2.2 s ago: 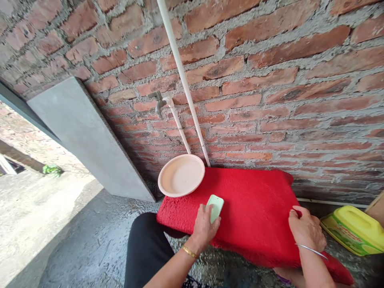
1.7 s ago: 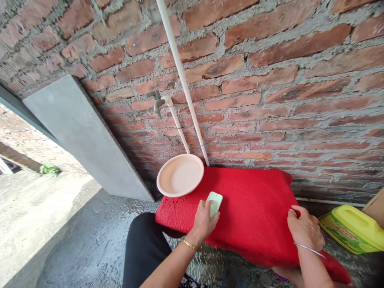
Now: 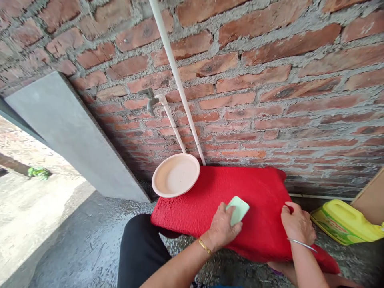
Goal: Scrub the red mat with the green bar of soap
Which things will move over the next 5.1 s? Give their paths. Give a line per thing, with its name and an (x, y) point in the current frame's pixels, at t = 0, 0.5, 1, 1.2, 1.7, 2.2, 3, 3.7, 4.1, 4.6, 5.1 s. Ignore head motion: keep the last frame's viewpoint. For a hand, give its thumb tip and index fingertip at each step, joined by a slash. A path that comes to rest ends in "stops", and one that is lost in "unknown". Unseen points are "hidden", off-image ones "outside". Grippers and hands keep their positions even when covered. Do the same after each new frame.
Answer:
light green scrub brush: (236, 211) (249, 235) (224, 238) (217, 242) (232, 216) (224, 219) (263, 235) (247, 243) (272, 242) (276, 236) (272, 234)
left hand: (240, 227)/(237, 211) (246, 239)/(249, 236) (220, 238)/(223, 235) (217, 247)/(217, 235) (204, 206)/(204, 196) (202, 203)/(204, 194) stops
right hand: (287, 204)/(288, 203) (287, 204)/(289, 204) (230, 214)/(223, 214) (217, 236)/(210, 224) (233, 211)/(227, 207) (224, 227)/(225, 216) (254, 238)/(259, 229) (249, 252)/(253, 241) (264, 249)/(270, 241) (265, 238)/(272, 233) (265, 236)/(270, 234)

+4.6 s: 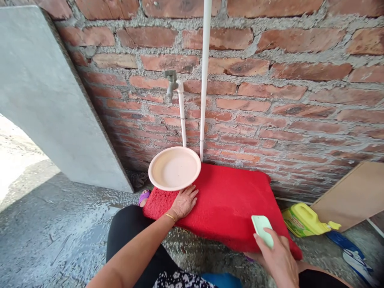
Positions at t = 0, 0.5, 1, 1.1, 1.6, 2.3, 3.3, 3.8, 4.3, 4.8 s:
light green scrub brush: (263, 230) (260, 228) (227, 215) (250, 219) (211, 210) (219, 207) (251, 209) (215, 201) (243, 203) (252, 205)
right hand: (255, 232)/(259, 228) (254, 230)/(256, 228) (228, 224)/(228, 218) (247, 224)/(249, 220) (214, 219)/(213, 210) (219, 214)/(220, 208) (247, 212)/(252, 209) (214, 209)/(214, 201) (236, 209)/(239, 203) (245, 209)/(248, 204)

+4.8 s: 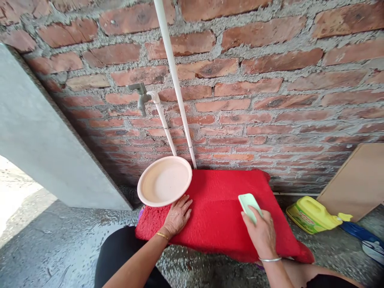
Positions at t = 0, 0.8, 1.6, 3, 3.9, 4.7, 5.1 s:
light green scrub brush: (251, 208) (247, 210) (235, 204) (210, 203) (244, 193) (252, 191) (222, 189)
right hand: (244, 213)/(247, 207) (242, 216)/(244, 210) (230, 211)/(234, 205) (210, 210)/(211, 202) (239, 198)/(243, 194) (243, 194)/(249, 190) (223, 197)/(223, 190)

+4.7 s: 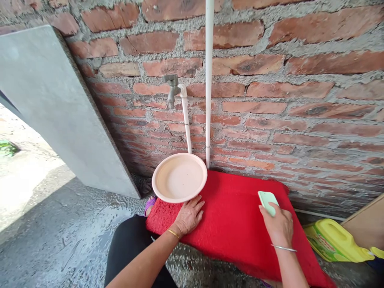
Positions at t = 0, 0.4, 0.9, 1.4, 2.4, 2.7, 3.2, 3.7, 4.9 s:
light green scrub brush: (269, 203) (236, 196) (219, 193) (243, 189) (257, 188) (222, 181) (284, 193) (283, 199) (283, 212)
right hand: (259, 205)/(265, 202) (236, 204)/(236, 196) (220, 200)/(221, 193) (240, 197)/(242, 192) (251, 191)/(254, 189) (223, 187)/(224, 182) (274, 192)/(280, 192) (274, 200)/(278, 198) (281, 220)/(282, 215)

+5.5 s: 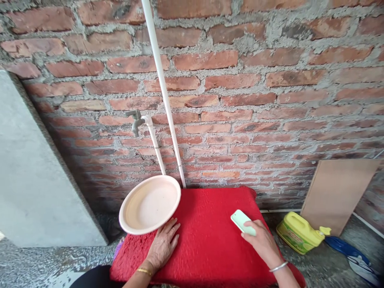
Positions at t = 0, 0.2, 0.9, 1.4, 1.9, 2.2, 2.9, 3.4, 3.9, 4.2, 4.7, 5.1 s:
light green scrub brush: (244, 222) (275, 224) (263, 213) (272, 211) (248, 217) (262, 227) (291, 238) (305, 261) (287, 256) (197, 237) (200, 231) (213, 233)
left hand: (175, 233)/(180, 224) (175, 234)/(180, 224) (176, 234)/(181, 225) (176, 235)/(180, 225) (176, 233)/(180, 224) (176, 234)/(180, 224) (176, 234)/(180, 225) (176, 234)/(180, 225) (178, 235)/(183, 225) (172, 230)/(178, 225) (165, 236)/(173, 231) (165, 237)/(172, 231)
right hand: (249, 230)/(248, 225) (272, 230)/(273, 225) (260, 218)/(261, 215) (268, 216)/(270, 213) (252, 225)/(252, 220) (265, 235)/(264, 229) (286, 245)/(287, 239) (312, 278)/(300, 263) (292, 269)/(287, 257) (203, 251)/(198, 243) (203, 243)/(201, 234) (214, 244)/(211, 235)

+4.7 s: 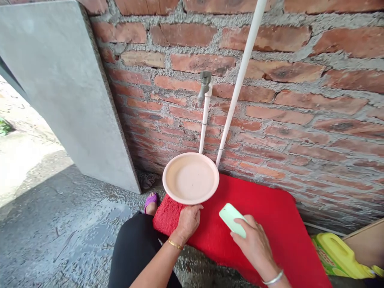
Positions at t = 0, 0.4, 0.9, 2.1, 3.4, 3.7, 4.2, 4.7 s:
light green scrub brush: (233, 220) (247, 226) (254, 249) (245, 211) (221, 179) (261, 187) (224, 189) (226, 186)
left hand: (196, 210)/(203, 208) (195, 211)/(201, 208) (195, 211)/(201, 208) (199, 213)/(208, 211) (215, 224)/(218, 215) stops
right hand: (237, 232)/(234, 223) (248, 237)/(243, 227) (265, 267)/(253, 251) (243, 219)/(242, 213) (220, 186)/(220, 182) (258, 191)/(260, 189) (226, 196)/(225, 191) (228, 193)/(228, 188)

